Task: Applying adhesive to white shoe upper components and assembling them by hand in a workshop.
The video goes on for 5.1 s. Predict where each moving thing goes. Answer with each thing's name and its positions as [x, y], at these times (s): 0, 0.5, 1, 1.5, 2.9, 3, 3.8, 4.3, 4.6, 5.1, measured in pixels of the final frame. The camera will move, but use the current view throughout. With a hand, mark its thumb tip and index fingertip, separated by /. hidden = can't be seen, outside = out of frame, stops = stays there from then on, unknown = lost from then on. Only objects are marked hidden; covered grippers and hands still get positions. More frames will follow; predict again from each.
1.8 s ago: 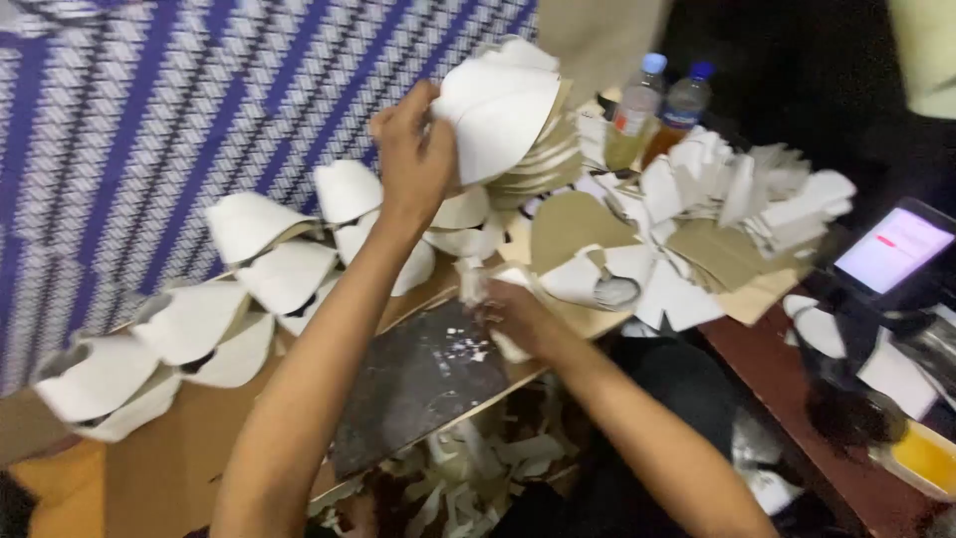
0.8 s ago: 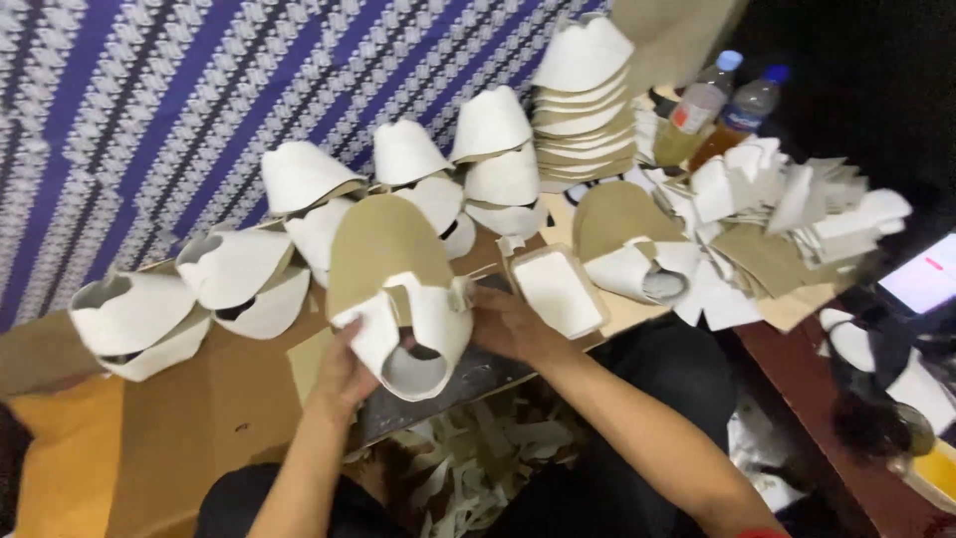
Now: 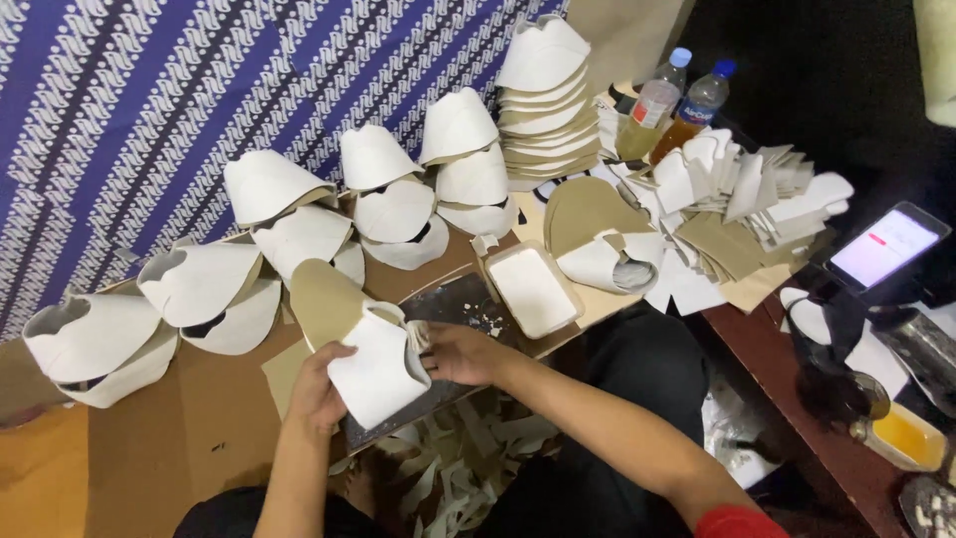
white and tan shoe upper: [361, 347] [335, 336] [368, 342] [364, 333] [372, 345] [369, 342] [377, 341] [377, 336] [366, 330] [369, 329]
small glue sponge: [418, 338] [406, 341] [429, 320] [414, 312] [405, 368] [403, 371] [407, 372] [407, 366] [407, 369] [412, 334]
left hand: [356, 348]/[374, 333] [343, 359]/[345, 320] [370, 342]/[384, 333] [368, 331]/[374, 336] [389, 339]/[357, 339] [378, 343]/[350, 345] [373, 331]/[353, 344] [362, 321]/[329, 311] [368, 354]/[380, 343] [407, 367]/[386, 332]
right hand: [415, 331]/[405, 329] [405, 338]/[391, 336] [424, 321]/[425, 315] [416, 309]/[409, 309] [399, 371]/[405, 369] [400, 374]/[403, 371] [403, 374]/[405, 369] [399, 369]/[407, 363] [399, 371]/[406, 367] [403, 336]/[413, 326]

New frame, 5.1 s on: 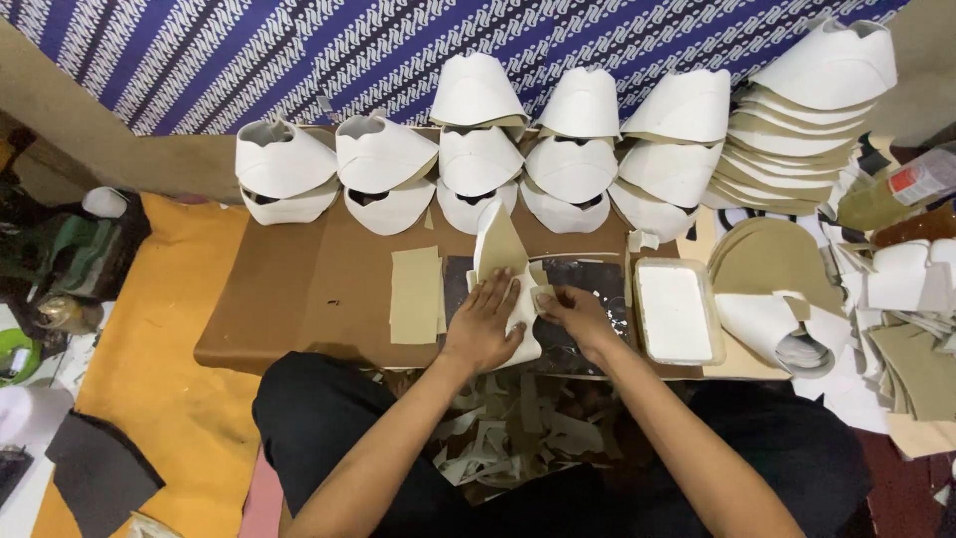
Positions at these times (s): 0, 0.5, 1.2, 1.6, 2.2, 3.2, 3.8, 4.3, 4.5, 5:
small glue sponge: [542, 297] [543, 288] [666, 285] [683, 279] [681, 329] [485, 287] [515, 272] [533, 279] [525, 262] [497, 306]
left hand: [524, 325]/[517, 283] [525, 321]/[518, 282] [536, 331]/[529, 289] [513, 333]/[510, 278] [512, 345]/[496, 266] [499, 347]/[487, 266] [504, 351]/[489, 265] [506, 354]/[491, 264] [504, 354]/[490, 265] [500, 360]/[491, 265]
right hand: [536, 295]/[544, 290] [542, 292]/[549, 282] [672, 294]/[672, 289] [683, 288]/[690, 279] [679, 344]/[687, 335] [480, 293]/[484, 296] [519, 271]/[517, 272] [541, 276]/[535, 281] [526, 261]/[528, 262] [504, 306]/[498, 309]

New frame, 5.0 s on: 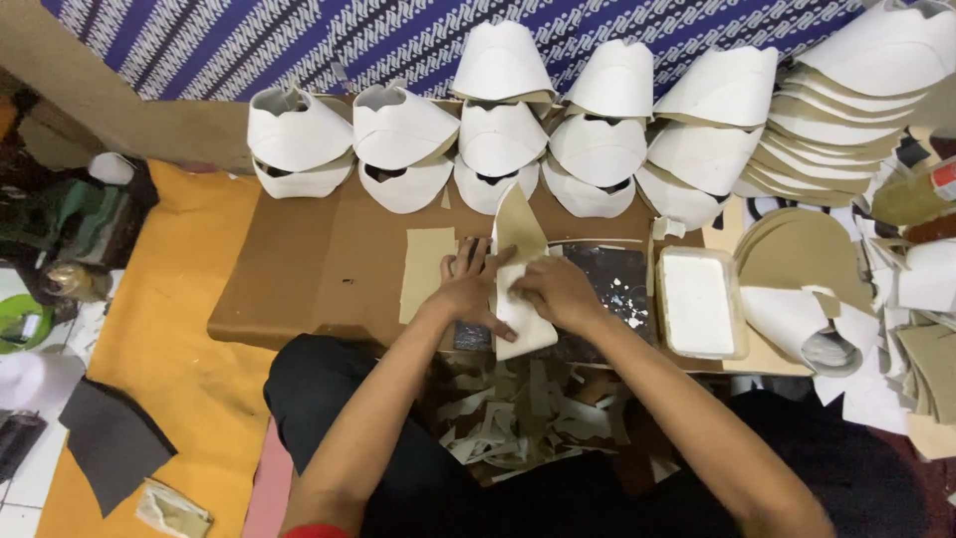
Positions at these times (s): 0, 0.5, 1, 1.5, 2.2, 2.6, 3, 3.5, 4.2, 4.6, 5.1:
small glue sponge: [515, 290] [531, 318] [548, 347] [563, 279] [553, 306] [547, 324] [541, 340] [557, 314] [548, 255] [507, 262] [529, 259]
right hand: [522, 291]/[516, 294] [500, 280]/[492, 289] [553, 343]/[548, 354] [563, 285]/[563, 286] [534, 267]/[537, 262] [505, 282]/[499, 288] [551, 338]/[542, 345] [556, 317]/[555, 316] [547, 256]/[552, 256] [508, 269]/[508, 264] [503, 283]/[504, 281]

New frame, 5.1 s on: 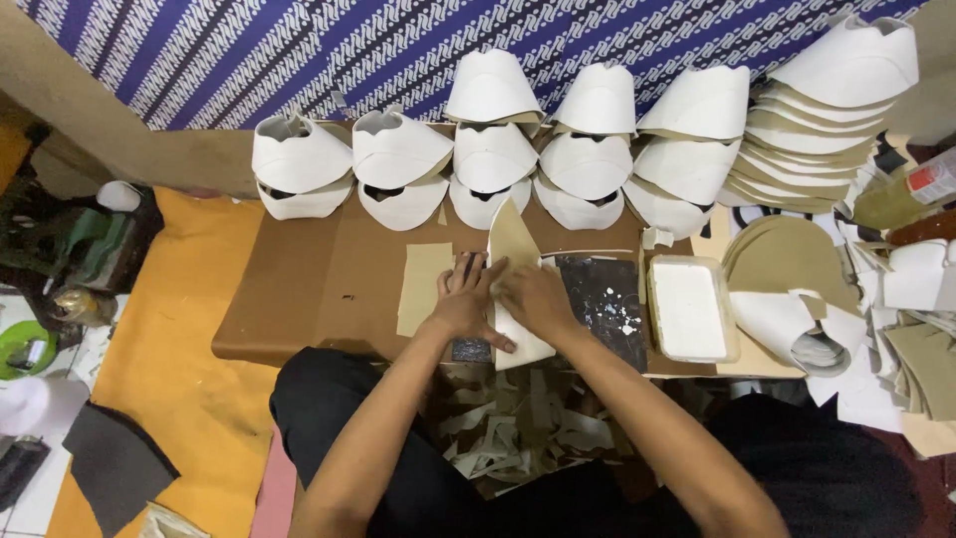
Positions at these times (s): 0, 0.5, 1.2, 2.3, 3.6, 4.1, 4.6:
small glue sponge: [523, 270] [544, 266] [542, 260] [547, 349] [538, 302] [551, 307] [551, 271]
right hand: [499, 294]/[500, 292] [544, 270]/[545, 263] [547, 259]/[547, 263] [556, 347]/[544, 354] [542, 303]/[536, 302] [557, 310]/[550, 307] [552, 275]/[553, 269]

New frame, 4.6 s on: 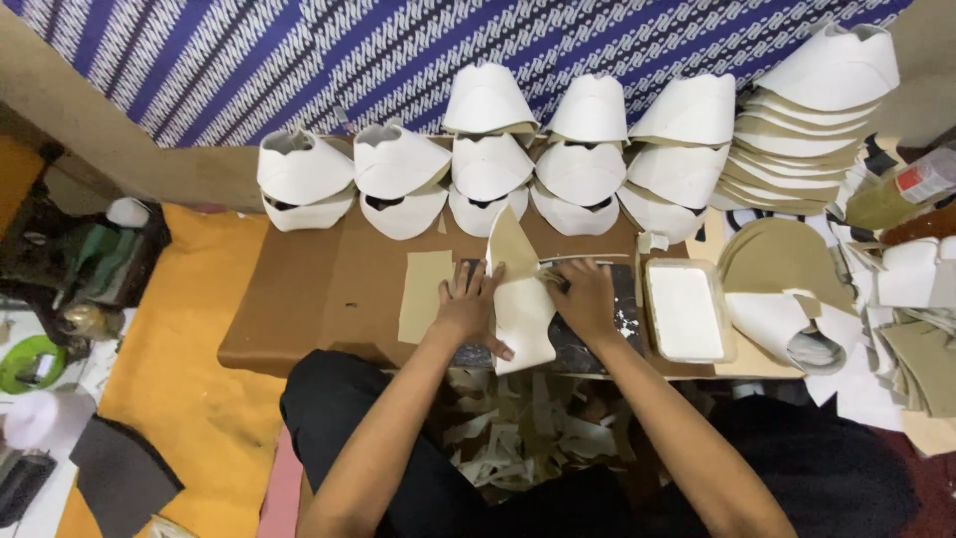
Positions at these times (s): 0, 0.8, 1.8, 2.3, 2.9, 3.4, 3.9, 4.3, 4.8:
white and tan shoe upper: [520, 290] [531, 287] [523, 284] [529, 296] [539, 296] [525, 300] stops
small glue sponge: [548, 276] [567, 333] [550, 353] [571, 347] [679, 298] [678, 338] [580, 323] [580, 327] [585, 300]
left hand: [515, 363]/[500, 267] [530, 306]/[524, 322] [541, 278]/[522, 256] [568, 293]/[547, 261] [582, 316]/[545, 256] [571, 338]/[566, 293] [569, 338]/[572, 290] [571, 338]/[569, 288] [566, 345]/[569, 289]
right hand: [550, 280]/[551, 274] [566, 343]/[560, 327] [555, 359]/[549, 343] [576, 351]/[577, 338] [683, 313]/[685, 305] [679, 349]/[685, 344] [580, 326]/[577, 315] [586, 331]/[578, 333] [585, 298]/[584, 299]

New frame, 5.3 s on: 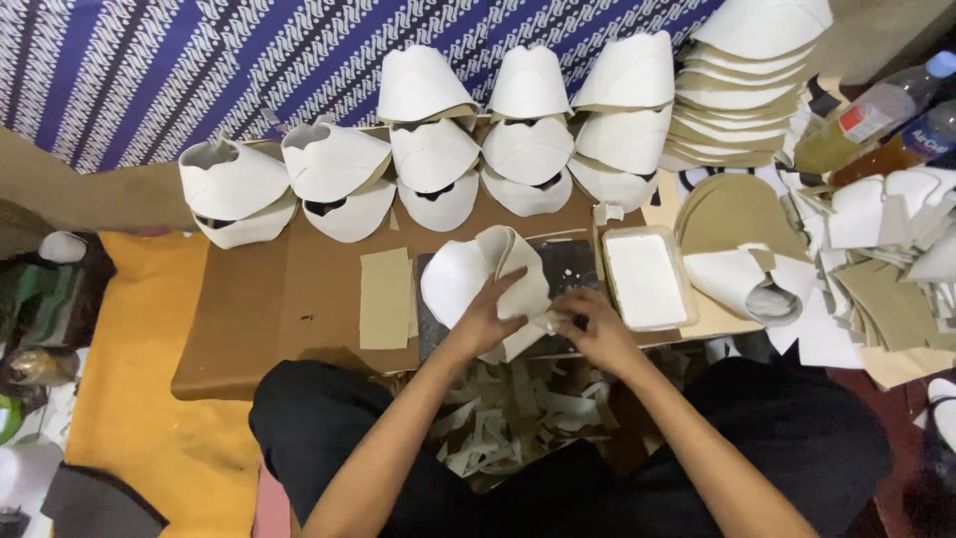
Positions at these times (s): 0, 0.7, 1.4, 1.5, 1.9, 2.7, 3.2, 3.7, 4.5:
white and tan shoe upper: [485, 284] [489, 325] [503, 328] [499, 313] [501, 311] [500, 310] [498, 312] stops
small glue sponge: [550, 320] [533, 343] [539, 306] [533, 303] [529, 305] [641, 258] [667, 305] [507, 273] hidden
left hand: [531, 315]/[528, 266] [442, 253]/[492, 255] [513, 274]/[511, 262] [506, 277]/[496, 250] [509, 268]/[487, 238] [521, 299]/[503, 264] [517, 320]/[491, 256] [517, 327]/[488, 255] [498, 342]/[473, 261]
right hand: [557, 328]/[554, 313] [539, 349]/[530, 328] [536, 309]/[533, 300] [534, 302]/[534, 295] [527, 305]/[536, 297] [642, 270]/[648, 263] [664, 317]/[673, 309] [505, 276]/[509, 267] [475, 292]/[468, 294]

